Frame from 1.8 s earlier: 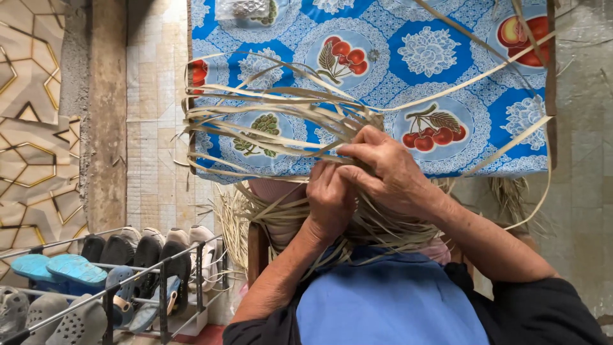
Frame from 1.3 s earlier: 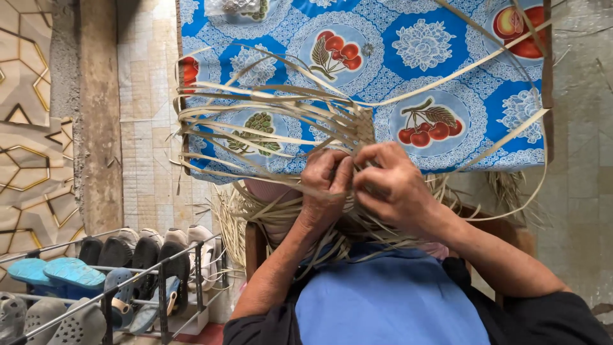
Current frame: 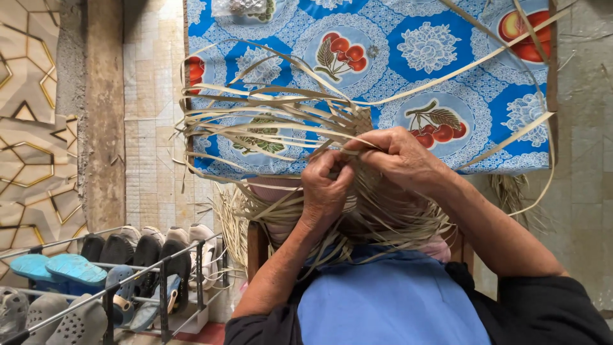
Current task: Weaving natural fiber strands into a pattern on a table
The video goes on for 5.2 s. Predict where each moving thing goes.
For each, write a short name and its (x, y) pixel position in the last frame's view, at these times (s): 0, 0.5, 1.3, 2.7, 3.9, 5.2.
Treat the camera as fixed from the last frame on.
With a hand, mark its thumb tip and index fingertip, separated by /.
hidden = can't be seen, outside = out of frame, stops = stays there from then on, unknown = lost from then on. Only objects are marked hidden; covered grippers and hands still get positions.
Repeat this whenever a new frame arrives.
left hand: (351, 162)/(348, 161) (346, 156)/(348, 159) (340, 152)/(343, 159) (348, 149)/(350, 156) stops
right hand: (366, 157)/(347, 152) (349, 143)/(343, 149) (380, 178)/(387, 181) (356, 180)/(356, 185) (376, 175)/(379, 169) (351, 146)/(352, 148)

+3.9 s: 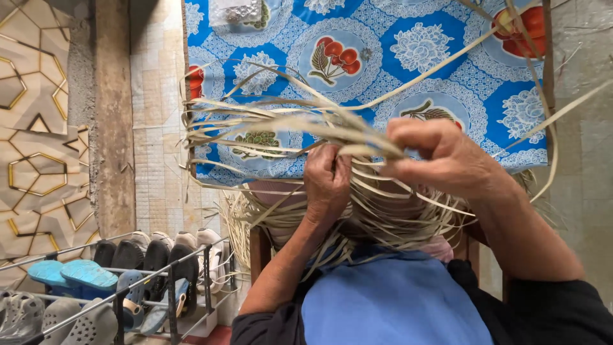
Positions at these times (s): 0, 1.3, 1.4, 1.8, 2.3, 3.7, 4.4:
partly woven straw piece with long loose strands: (352, 161) (355, 160) (356, 161) (352, 162) (351, 160) (347, 150) (354, 159)
left hand: (344, 150)/(345, 157) (344, 150)/(349, 159) (348, 151)/(347, 161) (346, 149)/(343, 153) (349, 157)/(346, 156) (276, 171)/(256, 162) (358, 152)/(349, 148)
right hand: (370, 176)/(372, 170) (345, 148)/(346, 150) (341, 151)/(343, 148) (374, 176)/(378, 170) (364, 186)/(363, 175) (375, 132)/(366, 117) (352, 152)/(355, 144)

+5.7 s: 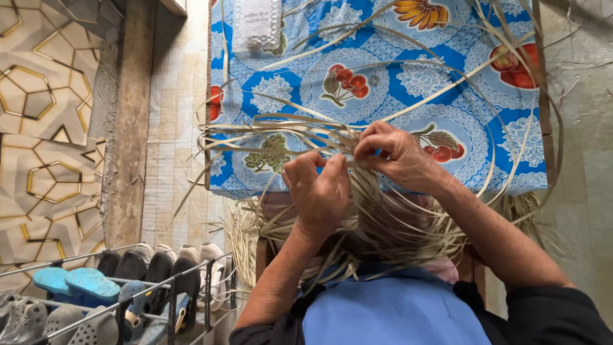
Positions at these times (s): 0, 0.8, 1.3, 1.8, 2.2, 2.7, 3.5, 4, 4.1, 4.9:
partly woven straw piece with long loose strands: (358, 172) (360, 169) (358, 176) (370, 178) (368, 174) (365, 176) (366, 179) (369, 180) (371, 179) (366, 178)
left hand: (341, 163)/(340, 159) (329, 212)/(307, 196) (323, 192)/(312, 190) (271, 148)/(264, 151) (324, 193)/(308, 186) (347, 189)/(345, 192) (351, 188)/(351, 186) (355, 187)/(357, 186) stops
right hand: (355, 162)/(355, 162) (379, 135)/(374, 121) (356, 169)/(354, 162) (368, 175)/(369, 168) (371, 165)/(371, 162) (370, 163)/(375, 163) (351, 185)/(356, 176) (348, 180)/(353, 174) (352, 180)/(356, 172) (349, 177)/(360, 177)

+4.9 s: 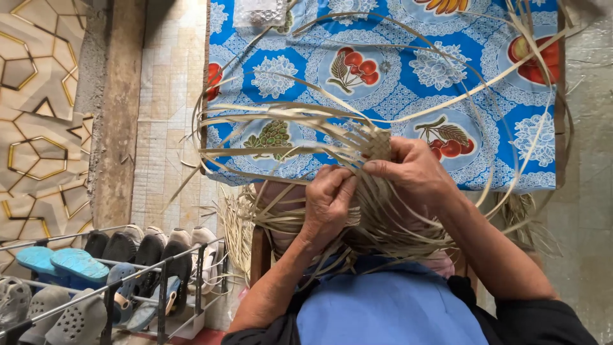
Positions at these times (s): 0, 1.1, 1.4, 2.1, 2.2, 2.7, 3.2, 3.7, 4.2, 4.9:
partly woven straw piece with long loose strands: (370, 171) (366, 164) (364, 164) (364, 164) (362, 164) (359, 164) (356, 167) (358, 166) (357, 166) (366, 168)
left hand: (355, 175)/(357, 181) (349, 161)/(353, 161) (349, 166)/(354, 168) (350, 165)/(350, 167) (349, 170)/(349, 168) (347, 163)/(348, 171) (348, 165)/(348, 170) (342, 164)/(347, 176) (341, 162)/(346, 174) (357, 166)/(350, 176)
right hand: (352, 168)/(363, 169) (378, 183)/(381, 191) (375, 182)/(377, 181) (365, 168)/(349, 166) (361, 165)/(346, 161) (362, 155)/(355, 157) (346, 144)/(351, 143) (363, 180)/(369, 179) (381, 180)/(386, 193) (377, 182)/(375, 192)

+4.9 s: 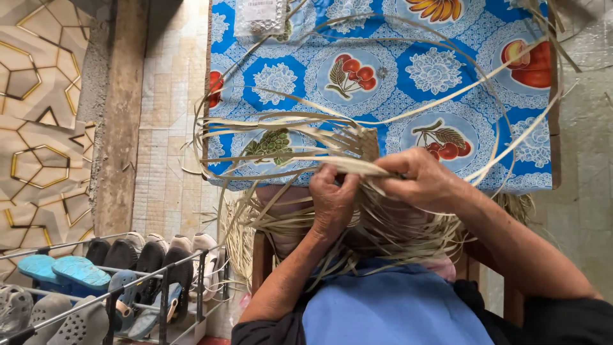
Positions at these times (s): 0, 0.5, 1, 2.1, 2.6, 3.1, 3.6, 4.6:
left hand: (355, 169)/(349, 178) (346, 161)/(348, 166) (343, 164)/(345, 165) (353, 165)/(348, 164) (355, 165)/(352, 175) (353, 163)/(353, 165) (343, 157)/(348, 170) (348, 161)/(350, 158)
right hand: (375, 184)/(373, 194) (356, 175)/(349, 184) (344, 159)/(347, 154) (383, 162)/(381, 164) (372, 173)/(376, 171) (359, 165)/(357, 177) (362, 150)/(369, 140) (344, 151)/(332, 140)

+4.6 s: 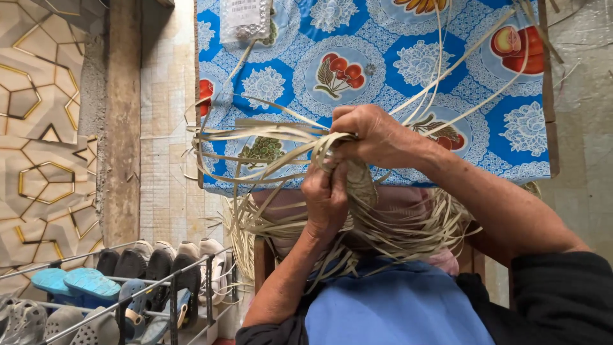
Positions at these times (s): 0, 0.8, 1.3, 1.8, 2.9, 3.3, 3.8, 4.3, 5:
left hand: (340, 163)/(342, 160) (352, 162)/(352, 162) (354, 168)/(352, 171) (332, 153)/(335, 163) (364, 155)/(351, 147) (351, 160)/(345, 166) (326, 152)/(314, 148) (358, 177)/(344, 149) (216, 205)/(226, 171)
right hand: (335, 153)/(322, 144) (468, 183)/(554, 84) (490, 201)/(490, 189) (377, 187)/(372, 188) (372, 165)/(377, 156) (353, 159)/(346, 158) (357, 154)/(357, 154) (359, 157)/(355, 153) (360, 141)/(345, 125)

